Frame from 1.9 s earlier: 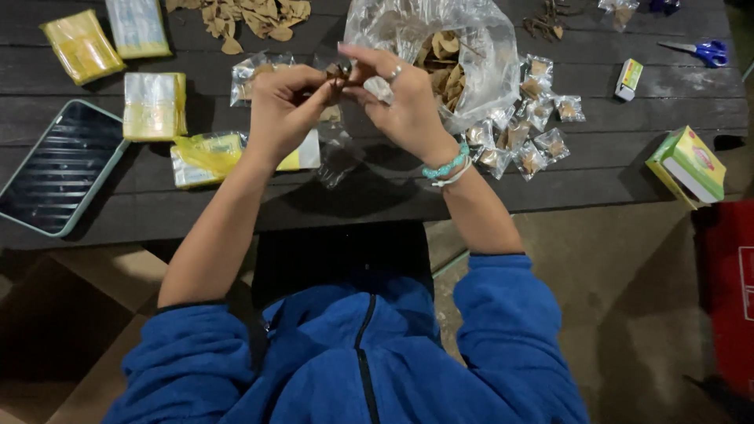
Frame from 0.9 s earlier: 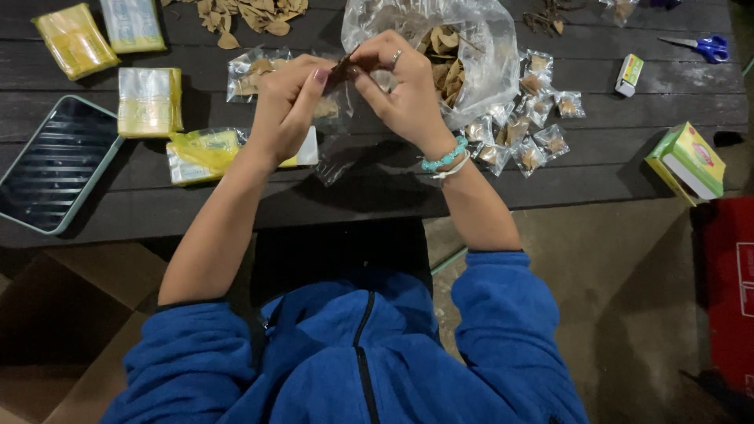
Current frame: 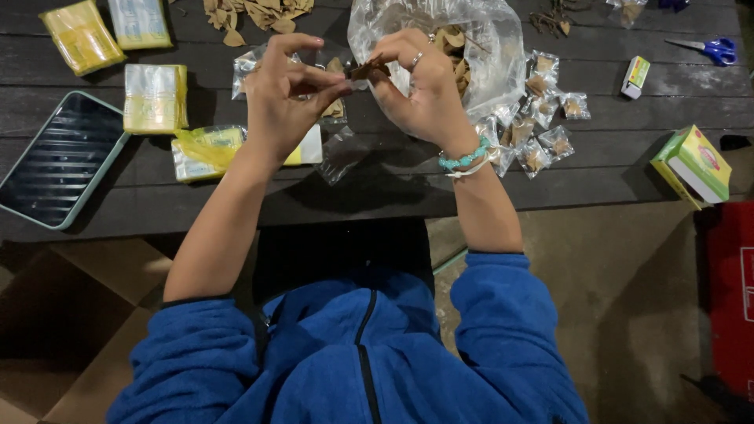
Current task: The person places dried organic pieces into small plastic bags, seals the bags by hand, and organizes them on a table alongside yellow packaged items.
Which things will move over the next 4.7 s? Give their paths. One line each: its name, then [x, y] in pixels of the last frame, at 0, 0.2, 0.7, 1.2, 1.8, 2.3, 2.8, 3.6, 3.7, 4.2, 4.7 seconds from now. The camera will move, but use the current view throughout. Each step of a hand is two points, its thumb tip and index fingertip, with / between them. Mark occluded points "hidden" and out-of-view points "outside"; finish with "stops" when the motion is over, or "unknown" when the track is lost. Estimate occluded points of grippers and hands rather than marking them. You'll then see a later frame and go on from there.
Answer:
dried brown leaf pieces: [364, 72] [363, 71] [358, 76] [356, 76] [355, 79] [356, 81] [358, 78] [346, 71] [345, 70] [341, 76] [351, 82]
left hand: [354, 90]/[320, 46] [354, 87]/[321, 43] [357, 92]/[320, 41] [359, 94]/[323, 42] [352, 88]/[328, 47] [349, 91]/[341, 65] [349, 94]/[352, 54] [349, 83]/[348, 70] [347, 84]/[346, 69] [342, 73]/[349, 63] [339, 78]/[347, 71]
right hand: [373, 79]/[372, 65] [373, 82]/[369, 64] [368, 92]/[362, 69] [364, 85]/[363, 69] [366, 85]/[365, 73] [359, 90]/[362, 85] [374, 85]/[369, 84] [356, 78]/[359, 72] [355, 79]/[361, 68] [355, 78]/[355, 74] [367, 64]/[369, 62]

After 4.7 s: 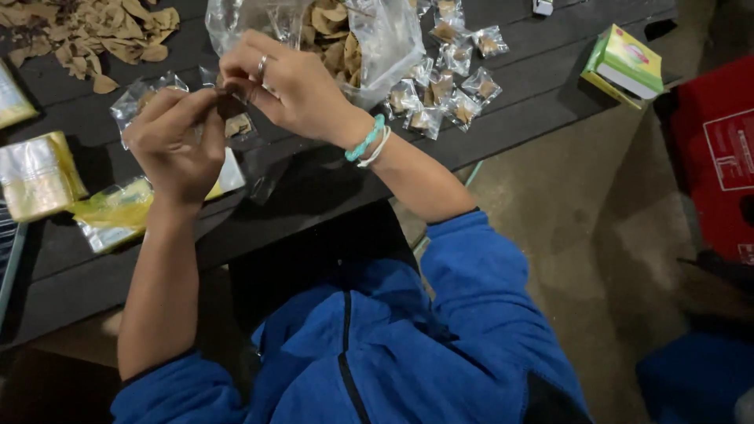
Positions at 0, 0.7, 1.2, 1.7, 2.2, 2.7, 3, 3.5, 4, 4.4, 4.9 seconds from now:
small clear plastic bag: [224, 97] [177, 85] [191, 86] [197, 91] [208, 102] [206, 96] [192, 94] [198, 91] [208, 89] [197, 93] [222, 115]
dried brown leaf pieces: [226, 102] [177, 85] [187, 87] hidden hidden hidden hidden hidden hidden [195, 100] [221, 124]
left hand: [216, 101]/[220, 91] [160, 77]/[162, 66] [172, 83]/[164, 72] [200, 98]/[187, 74] [205, 113]/[205, 95] [215, 108]/[192, 80] [193, 99]/[182, 91] [207, 96]/[187, 76] [211, 96]/[203, 81] [194, 96]/[180, 95] [211, 104]/[212, 95]
right hand: [233, 79]/[230, 78] [229, 55]/[250, 57] [232, 79]/[214, 60] [216, 96]/[199, 87] [226, 126]/[189, 87] [221, 87]/[213, 98] [200, 90]/[205, 79] [204, 85]/[204, 87] [206, 91]/[209, 88] [206, 97]/[196, 38] [226, 94]/[229, 96]

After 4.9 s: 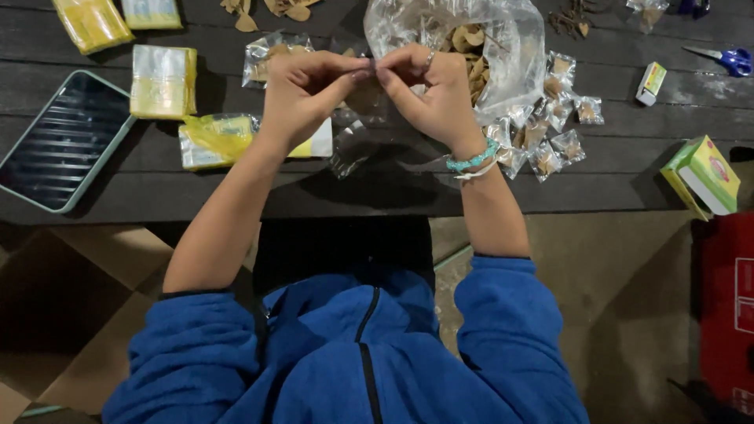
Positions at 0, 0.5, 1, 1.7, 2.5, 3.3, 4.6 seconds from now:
left hand: [364, 74]/[368, 67] [335, 85]/[362, 83] [357, 76]/[366, 51] [354, 70]/[370, 77] [363, 80]/[363, 80] [370, 85]/[372, 81] [362, 75]/[360, 85]
right hand: [382, 70]/[379, 74] [390, 91]/[376, 84] [375, 76]/[377, 69] [377, 78]/[378, 80] [378, 79]/[376, 81] [373, 79]/[376, 85] [387, 72]/[375, 77]

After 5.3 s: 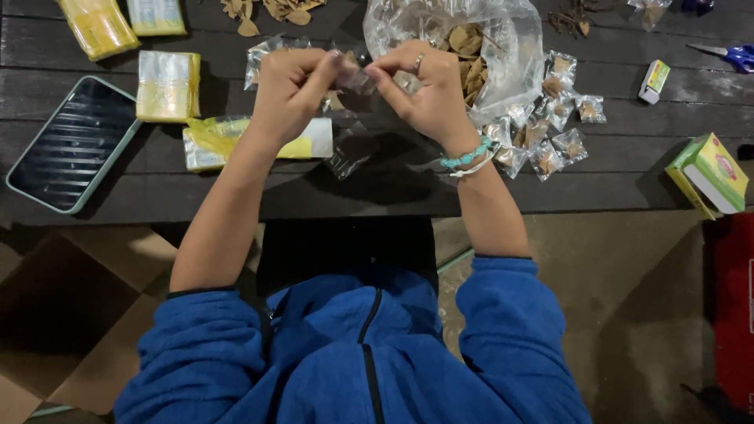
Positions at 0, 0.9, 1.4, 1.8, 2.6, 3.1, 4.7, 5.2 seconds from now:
small clear plastic bag: [356, 75] [355, 86] [356, 72] [306, 79] [302, 49] stops
dried brown leaf pieces: [353, 77] [355, 88] [323, 87] [304, 86] [303, 51] stops
small clear plastic bag: [350, 154] [350, 154] [350, 154] [350, 154] [352, 122] [377, 69] [377, 78] [375, 83]
left hand: [340, 53]/[355, 80] [340, 75]/[342, 80] [341, 63]/[337, 50] [305, 49]/[305, 52] [376, 106]/[374, 65] [369, 84]/[367, 65] [371, 89]/[366, 82] [372, 90]/[370, 89]
right hand: [369, 69]/[368, 72] [368, 71]/[369, 80] [374, 66]/[374, 68] [351, 150]/[328, 108] [357, 138]/[355, 130] [374, 71]/[375, 50] unknown

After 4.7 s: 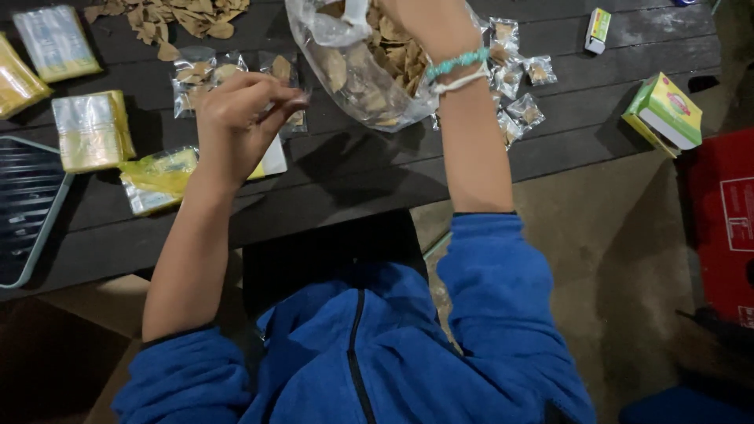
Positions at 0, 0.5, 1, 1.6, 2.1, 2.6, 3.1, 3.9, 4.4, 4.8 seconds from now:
small clear plastic bag: [299, 97] [299, 101] [302, 102] [295, 95] [293, 91] [283, 73] [267, 63] [258, 73] [264, 71] [272, 74]
dried brown leaf pieces: hidden hidden hidden outside outside outside [308, 52] [261, 87] [268, 82] [284, 87]
left hand: [304, 103]/[297, 97] [304, 104]/[302, 103] [304, 104]/[297, 101] [305, 108]/[288, 87] [309, 110]/[286, 109] [296, 97]/[287, 89] [279, 91]/[276, 82] [255, 80]/[266, 104] [271, 89]/[278, 96] [277, 94]/[285, 91]

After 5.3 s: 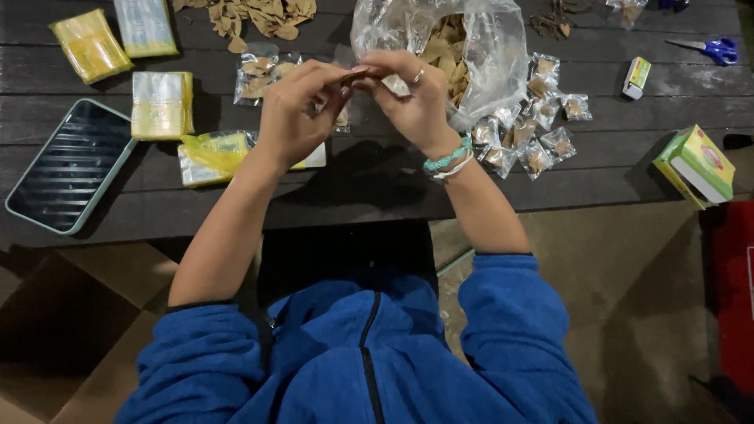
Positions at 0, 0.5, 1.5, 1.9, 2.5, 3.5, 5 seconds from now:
small clear plastic bag: [345, 62] [351, 91] [356, 89] [354, 83] [354, 76] [332, 74] [348, 88]
dried brown leaf pieces: [359, 74] [379, 56] [361, 76] [349, 81] hidden [321, 85] [346, 100]
left hand: [349, 92]/[357, 77] [351, 89]/[321, 52] [356, 93]/[329, 59] [352, 90]/[347, 72] [352, 87]/[352, 69] [356, 85]/[336, 55] [339, 82]/[349, 67]
right hand: [360, 80]/[360, 63] [381, 59]/[384, 50] [370, 80]/[374, 74] [358, 82]/[361, 73] [352, 90]/[342, 87] [356, 75]/[356, 60] [359, 85]/[352, 82]

